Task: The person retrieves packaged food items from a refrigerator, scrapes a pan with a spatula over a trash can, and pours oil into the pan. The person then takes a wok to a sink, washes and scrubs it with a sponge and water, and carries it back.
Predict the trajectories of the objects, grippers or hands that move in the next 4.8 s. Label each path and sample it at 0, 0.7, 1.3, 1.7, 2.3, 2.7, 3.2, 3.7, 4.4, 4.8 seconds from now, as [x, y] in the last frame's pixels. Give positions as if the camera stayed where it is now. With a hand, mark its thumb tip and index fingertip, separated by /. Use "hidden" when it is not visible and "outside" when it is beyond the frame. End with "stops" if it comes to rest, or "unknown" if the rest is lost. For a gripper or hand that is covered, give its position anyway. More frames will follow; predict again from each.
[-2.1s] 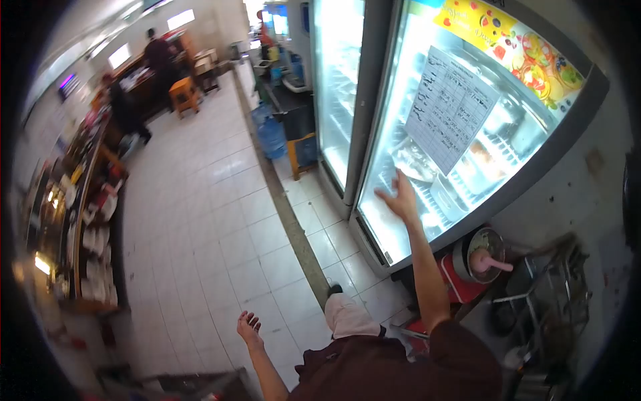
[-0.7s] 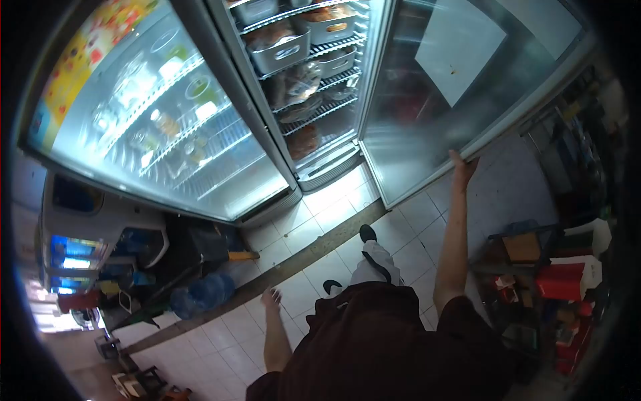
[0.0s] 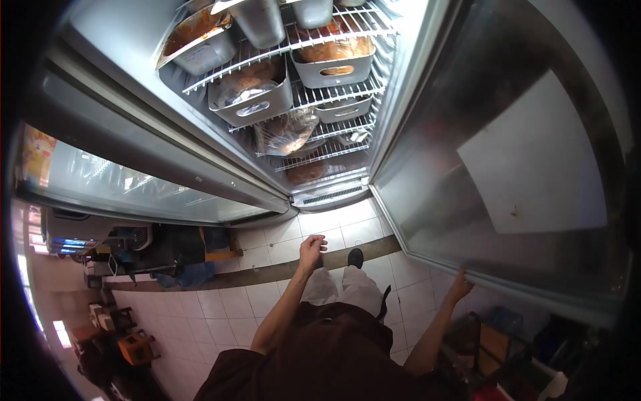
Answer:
glass refrigerator door with paper sheet: [486, 165] [501, 157] stops
gray plastic storage bin: [344, 108] [344, 108] [338, 111] [351, 127] [358, 133] [358, 131] [359, 132] [350, 136] [349, 135] [348, 129]
clear plastic bag: hidden hidden hidden [347, 116] [356, 122] [356, 121] [343, 142] [337, 144] [345, 133] [345, 130]
bag of marinated meat with white label: hidden hidden hidden [374, 134] [374, 134] [374, 134] [374, 134] [363, 113] [369, 121] [366, 114]
left hand: [321, 240]/[324, 238] [270, 252]/[273, 249] [263, 270]/[266, 268] [279, 239]/[283, 236] [351, 122]/[347, 114] [354, 115]/[350, 103] [339, 175]/[335, 171] [324, 179]/[322, 182] [343, 140]/[354, 147] [344, 137]/[358, 143]
right hand: [459, 268]/[472, 270] [343, 120]/[348, 109] [349, 103]/[346, 109] [357, 136]/[355, 138] [363, 152]/[358, 154] [366, 153]/[359, 156] [368, 142]/[363, 141] [368, 113]/[374, 114] [368, 117]/[373, 115] [374, 101]/[382, 99]

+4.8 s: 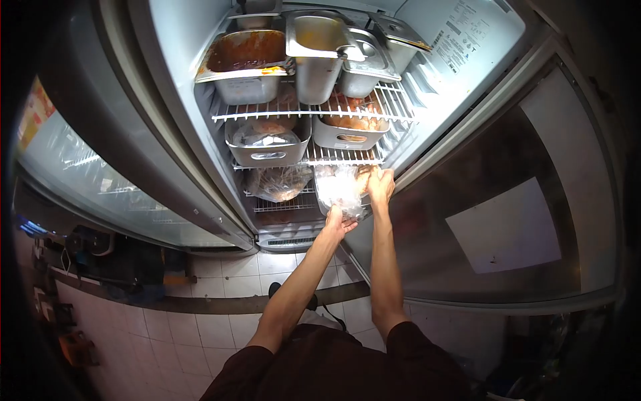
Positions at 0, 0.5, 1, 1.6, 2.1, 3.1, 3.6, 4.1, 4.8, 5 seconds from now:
gray plastic storage bin: [343, 190] [348, 181] [339, 176] stops
bag of marinated meat with white label: [365, 181] [407, 239] [400, 309] [261, 317] [259, 363] [249, 322] [241, 276] [249, 241] [242, 231] [237, 234]
left hand: [339, 198]/[349, 204] [340, 178]/[351, 181] [327, 212]/[328, 207] [259, 321]/[261, 313] [253, 359]/[254, 357] unknown
right hand: [374, 171]/[381, 170] [431, 253]/[436, 247] [408, 311]/[411, 305] [346, 320]/[347, 320] [363, 352]/[366, 352] unknown

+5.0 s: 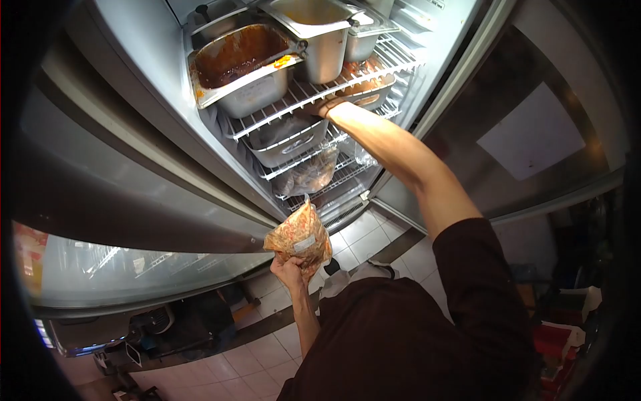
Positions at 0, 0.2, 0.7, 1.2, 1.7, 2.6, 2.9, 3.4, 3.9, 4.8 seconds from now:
glass refrigerator door with paper sheet: [501, 142] [501, 142] [501, 142] [501, 142] [484, 129] [407, 152] [429, 139] hidden hidden hidden
bag of marinated meat with white label: [301, 241] [301, 242] [324, 215] [422, 238] [374, 310] [359, 336] [471, 256] [552, 197] [573, 204] [598, 230]
clear food packet with orange strip: hidden hidden [384, 131] [408, 205] [330, 284] [317, 312] [439, 229] [545, 186] [560, 258] [588, 265]
left hand: [300, 262]/[289, 240] [300, 261]/[292, 241] [315, 235]/[304, 218] [408, 249]/[406, 221] [361, 318]/[355, 301] [343, 342]/[345, 325] [460, 252]/[456, 239] [547, 184]/[545, 189] [569, 199]/[569, 204] [598, 228]/[596, 230]
right hand: [303, 101]/[301, 98] [308, 108]/[303, 103] [436, 139]/[430, 126] [463, 244]/[459, 235] [557, 210]/[550, 199] [422, 328]/[414, 305] [505, 263]/[501, 252] [562, 205]/[559, 203] [570, 253]/[569, 252] [596, 262]/[595, 262]

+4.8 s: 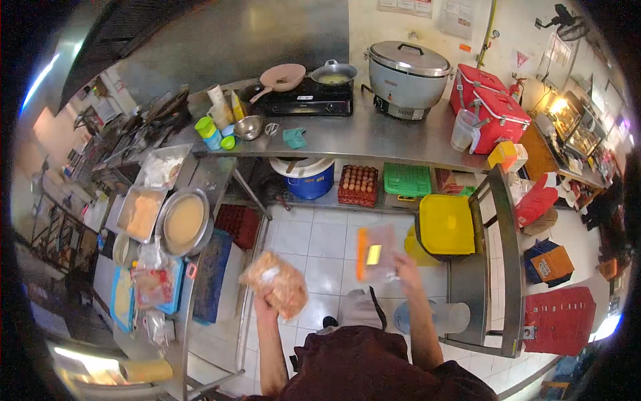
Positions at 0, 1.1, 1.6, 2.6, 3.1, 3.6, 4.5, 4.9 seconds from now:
bag of marinated meat with white label: [275, 284] [328, 137] stops
clear food packet with orange strip: [377, 254] [362, 133] stops
small black wok: hidden [255, 90] [255, 90] [256, 94] [240, 61] [250, 64] [214, 127] [217, 118]
black tongs: hidden hidden hidden [242, 40] [242, 40] [261, 53] [321, 70] [321, 72]
left hand: [270, 290]/[269, 277] [318, 138]/[320, 142] [241, 77]/[243, 78] [251, 107]/[251, 107] [242, 71]/[241, 72] [248, 81]/[244, 80] [224, 150]/[213, 157] [224, 140]/[215, 143]
right hand: [392, 260]/[388, 257] [348, 130]/[355, 126] [335, 99]/[338, 101] [319, 129]/[321, 132] [279, 73]/[282, 73] [270, 68]/[267, 73] [327, 75]/[324, 82] [284, 81]/[288, 75]

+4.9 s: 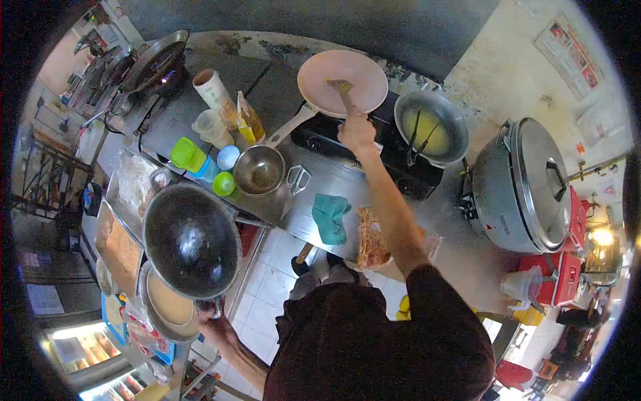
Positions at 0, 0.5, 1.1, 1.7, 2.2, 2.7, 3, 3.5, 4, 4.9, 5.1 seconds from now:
small black wok: [191, 241] [319, 211] [332, 199] stops
gray slotted spatula: [347, 100] [380, 95] [394, 104] [355, 71] [344, 71] [323, 33] [324, 27] [346, 45] [372, 69] [400, 75] [392, 57]
pink frying pan: [343, 83] [343, 83] [343, 83] [340, 83] [340, 86] [337, 58] [347, 55] [353, 60] [360, 61] [371, 57] [376, 56]
left hand: [211, 312]/[197, 294] [287, 263]/[287, 252] [288, 221]/[273, 213] [287, 130]/[286, 114] [294, 121]/[297, 127] [285, 122]/[289, 127] [292, 130]/[295, 134] [309, 144]/[308, 146] [321, 154]/[320, 156] stops
right hand: [343, 124]/[354, 108] [412, 123]/[398, 130] [410, 114]/[418, 121] [377, 68]/[378, 66] [367, 55]/[362, 52] [372, 18]/[367, 15] [386, 1]/outside [393, 11]/[392, 9] [404, 27]/[404, 28] [440, 45]/[440, 50] [452, 77]/[449, 76]

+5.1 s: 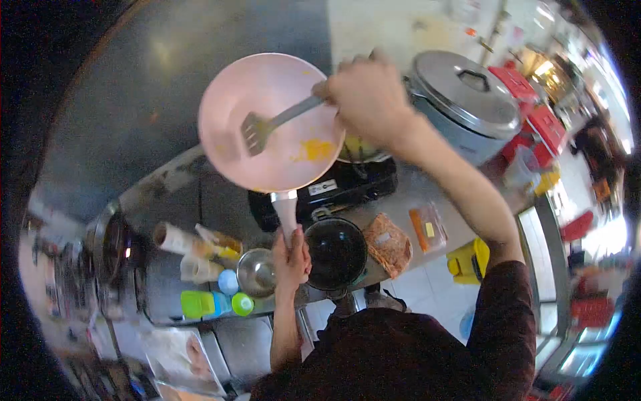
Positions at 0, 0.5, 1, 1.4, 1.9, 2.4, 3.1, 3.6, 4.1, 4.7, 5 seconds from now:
gray slotted spatula: [285, 116] [480, 245] [570, 286] [539, 322] [543, 263] [558, 225] [536, 233] [532, 239] [533, 232] [540, 235] [536, 238]
pink frying pan: [272, 122] [395, 168] [539, 251] [536, 243] [534, 230] [535, 223] [534, 221] stops
left hand: [299, 231]/[301, 234] [347, 307]/[345, 304] [496, 310]/[490, 314] [502, 290]/[497, 294] [503, 276]/[498, 276] [506, 262]/[503, 260] [505, 260]/[503, 257] [508, 259]/[505, 256] [509, 259]/[507, 256] [512, 258]/[509, 254] [506, 258]/[502, 254]
right hand: [340, 105]/[336, 105] [500, 278]/[501, 266] [561, 309]/[555, 309] [538, 338]/[534, 341] [548, 280]/[545, 278] [563, 234]/[562, 232] [543, 242]/[541, 238] [538, 248]/[536, 244] [538, 238]/[537, 238] [545, 241]/[543, 240] [544, 242]/[542, 240]

